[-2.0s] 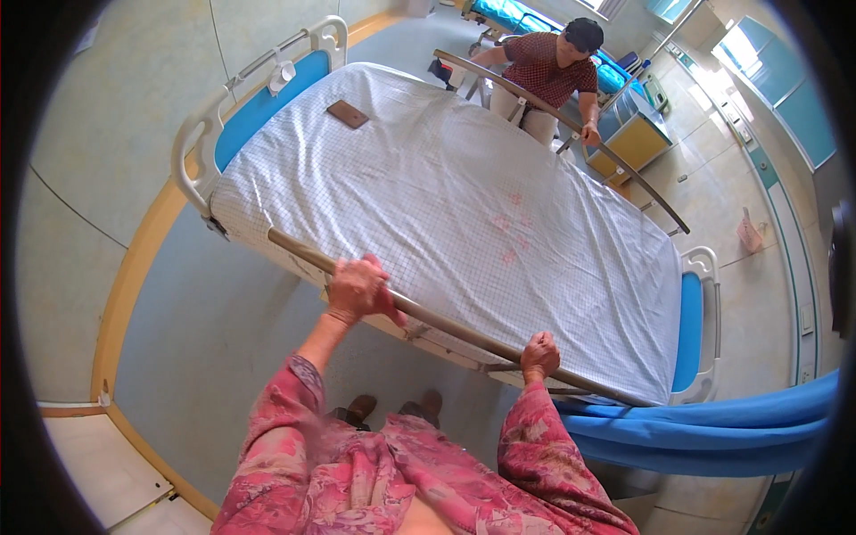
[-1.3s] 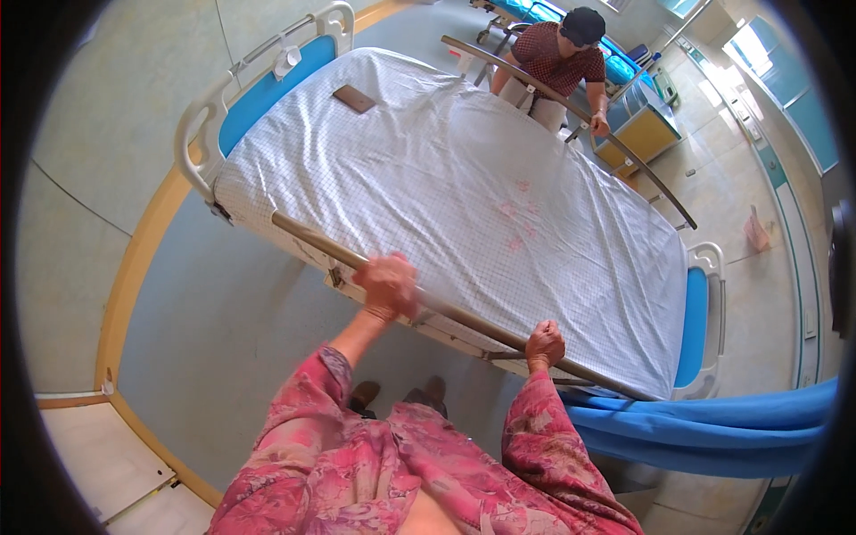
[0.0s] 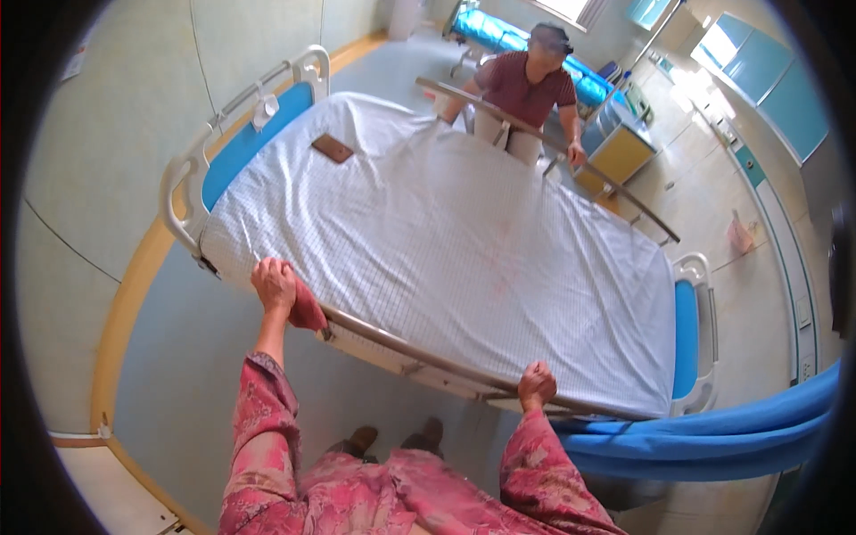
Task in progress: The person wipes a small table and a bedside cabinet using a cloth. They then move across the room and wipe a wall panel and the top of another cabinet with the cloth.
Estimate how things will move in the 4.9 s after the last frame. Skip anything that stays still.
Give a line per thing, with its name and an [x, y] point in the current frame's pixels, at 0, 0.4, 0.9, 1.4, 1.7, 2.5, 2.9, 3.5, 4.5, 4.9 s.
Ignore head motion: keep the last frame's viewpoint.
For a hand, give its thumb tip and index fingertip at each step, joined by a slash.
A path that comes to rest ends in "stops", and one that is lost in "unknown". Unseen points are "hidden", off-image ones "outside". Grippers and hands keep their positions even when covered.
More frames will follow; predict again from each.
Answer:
pink cloth: [304, 305] [297, 305] [405, 360] [422, 365] [338, 325] [320, 323] [329, 345] [328, 342] [216, 139] [203, 149]
left hand: [281, 267]/[280, 266] [283, 262]/[279, 271] [459, 358]/[450, 358] [480, 377]/[474, 364] [349, 324]/[333, 306] [323, 288]/[316, 292] [327, 310]/[319, 316] [337, 323]/[329, 316] [219, 132]/[219, 116] [203, 132]/[207, 134]
right hand: [533, 362]/[532, 370] [535, 362]/[532, 370] [535, 360]/[533, 367] [529, 361]/[531, 367] [537, 362]/[536, 368] [535, 367]/[534, 374] [538, 378]/[536, 385] [420, 351]/[421, 360] [358, 315]/[362, 328] [366, 314]/[371, 327]

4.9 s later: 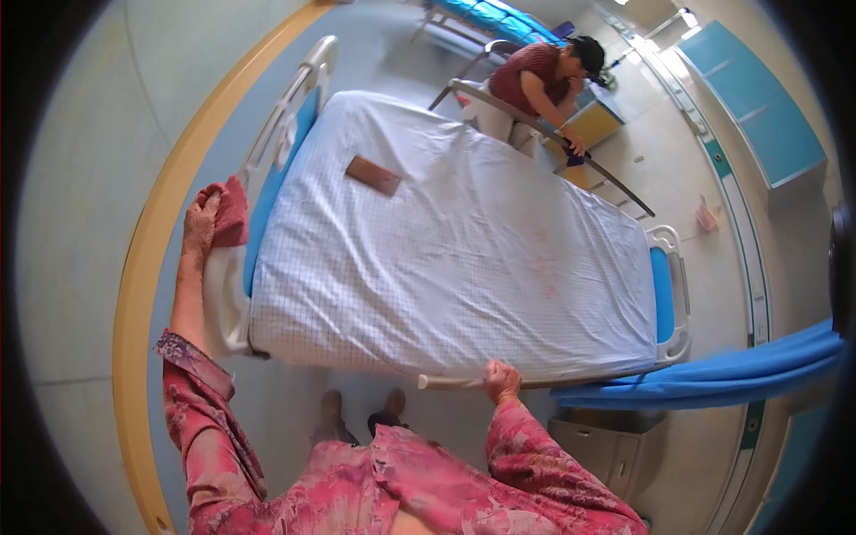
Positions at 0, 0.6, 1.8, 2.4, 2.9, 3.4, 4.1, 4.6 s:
pink cloth: [227, 214] [229, 356] [202, 289] [249, 193] [270, 163] [282, 179] [247, 214] [281, 83]
left hand: [221, 188]/[224, 187] [210, 338]/[212, 332] [201, 279]/[200, 276] [255, 192]/[249, 182] [272, 161]/[267, 155] [281, 183]/[277, 168] [239, 216]/[261, 188] [275, 82]/[279, 75]
right hand: [492, 361]/[491, 367] [497, 354]/[492, 361] [492, 360]/[491, 368] [493, 362]/[491, 370] [412, 340]/[414, 344] [242, 228]/[275, 211] [245, 213]/[253, 198] [306, 95]/[307, 90]

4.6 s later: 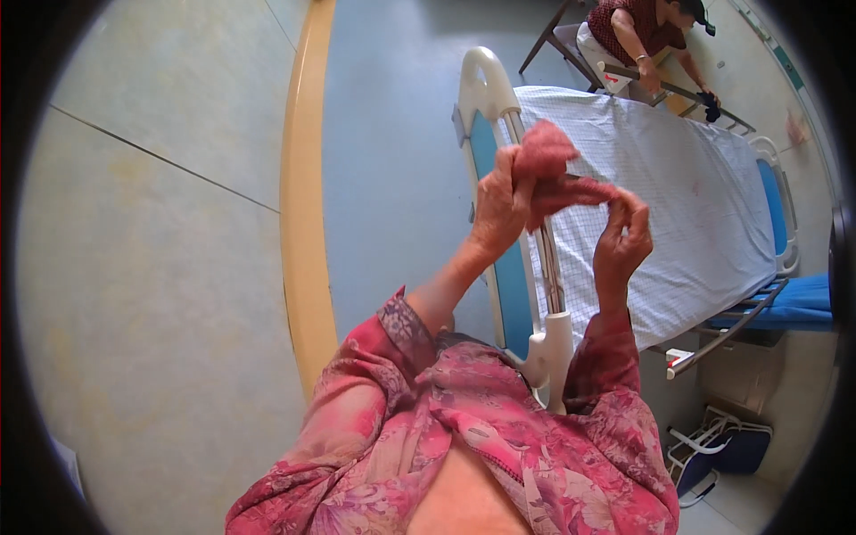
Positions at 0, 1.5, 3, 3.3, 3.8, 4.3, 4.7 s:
pink cloth: [551, 174] [475, 78] hidden [495, 111] [545, 143] [506, 118] hidden
left hand: [535, 170]/[529, 155] [316, 249]/[320, 251] [322, 230]/[326, 232] [329, 233]/[332, 235] [320, 248]/[322, 253] [351, 137]/[354, 140] [340, 168]/[340, 171]
right hand: [614, 202]/[613, 195] [477, 75]/[478, 74] [473, 132]/[477, 135] [496, 105]/[498, 112] [544, 147]/[564, 127] [509, 114]/[516, 108] [492, 139]/[497, 141]

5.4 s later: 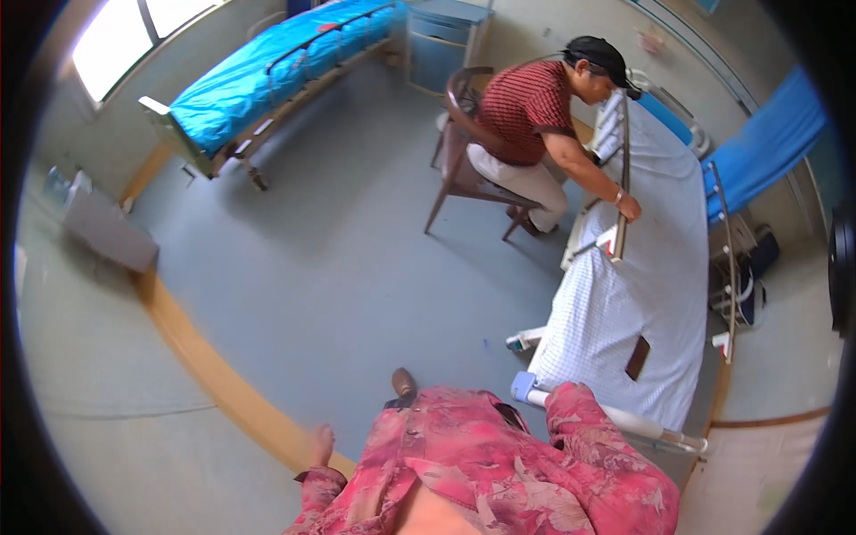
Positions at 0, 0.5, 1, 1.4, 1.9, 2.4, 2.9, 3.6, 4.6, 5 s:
pink cloth: hidden hidden [462, 143] [439, 110] [461, 82] [489, 81] [475, 105] hidden [434, 9] [446, 7]
left hand: [330, 429]/[330, 425] [341, 409]/[342, 409] [329, 328]/[330, 330] [335, 326]/[334, 330] [283, 183]/[283, 185] [310, 178]/[310, 182] [324, 120]/[324, 124] [350, 26]/[351, 23] [366, 21]/[360, 21] [366, 22]/[360, 22]
right hand: [533, 401]/[529, 401] [539, 390]/[537, 389] [466, 151]/[461, 135] [444, 108]/[443, 103] [461, 84]/[461, 82] [488, 82]/[492, 78] [476, 106]/[477, 108] [432, 78]/[434, 86] [420, 9]/[425, 7] [431, 7]/[437, 6]

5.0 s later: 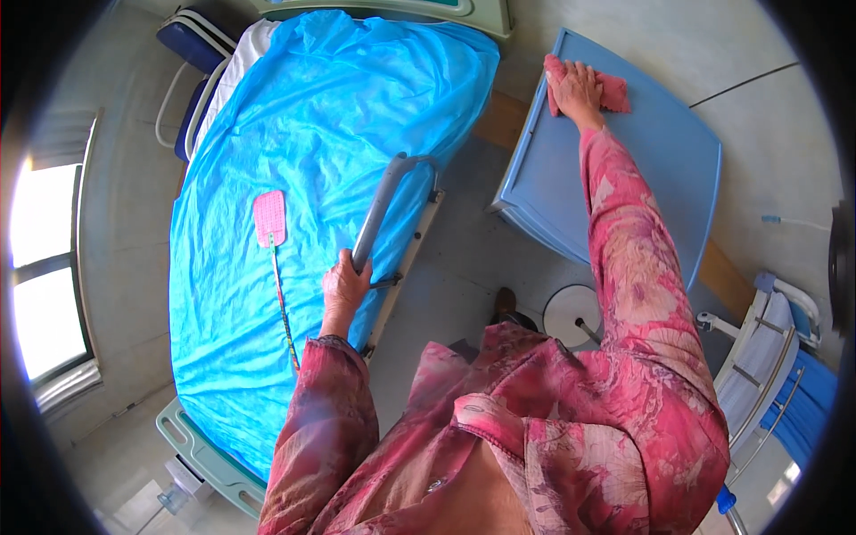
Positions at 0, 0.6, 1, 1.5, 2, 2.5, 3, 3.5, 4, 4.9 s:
pink cloth: [597, 90] [603, 199] [681, 255] [620, 152] [632, 242] [690, 208] [696, 172] [696, 171] [675, 108] [663, 99]
left hand: [368, 262]/[351, 259] [356, 256]/[338, 252] [352, 255]/[335, 249] [357, 257]/[339, 252] [353, 256]/[335, 254] [351, 264]/[335, 263] [403, 222]/[379, 182] [535, 106]/[514, 97] [529, 103]/[512, 101] [528, 95]/[512, 102]
right hand: [547, 75]/[564, 63] [552, 204]/[572, 180] [660, 237]/[681, 229] [575, 137]/[592, 134] [600, 240]/[609, 228] [669, 189]/[691, 182] [685, 159]/[704, 157] [687, 159]/[705, 156] [647, 87]/[658, 86] [655, 88]/[663, 98]

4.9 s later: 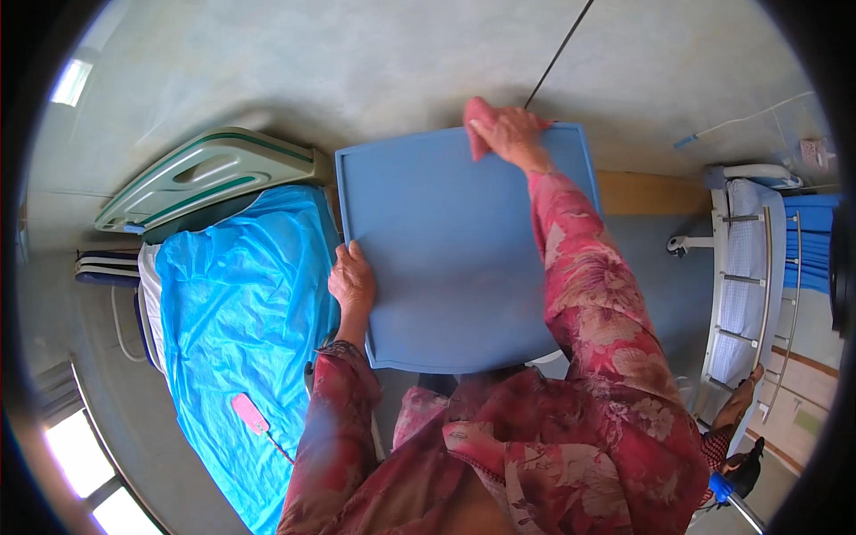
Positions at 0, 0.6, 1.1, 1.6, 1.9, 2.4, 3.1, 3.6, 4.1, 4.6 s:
pink cloth: [492, 124] [591, 229] [598, 301] [573, 135] [555, 126] [370, 147] [373, 218] [408, 317] [511, 301] [524, 299]
left hand: [353, 242]/[348, 249] [345, 236]/[337, 243] [345, 240]/[339, 250] [354, 246]/[351, 257] [358, 246]/[354, 257] [367, 239]/[362, 251] [382, 267]/[375, 267] [377, 347]/[372, 328] [485, 341]/[487, 310] [517, 339]/[537, 312]
right hand: [475, 122]/[493, 120] [587, 230]/[593, 232] [599, 292]/[597, 292] [568, 135]/[579, 134] [532, 113]/[542, 126] [341, 153]/[350, 142] [354, 234]/[352, 227] [385, 357]/[380, 332] [481, 357]/[479, 328] [561, 239]/[561, 220]

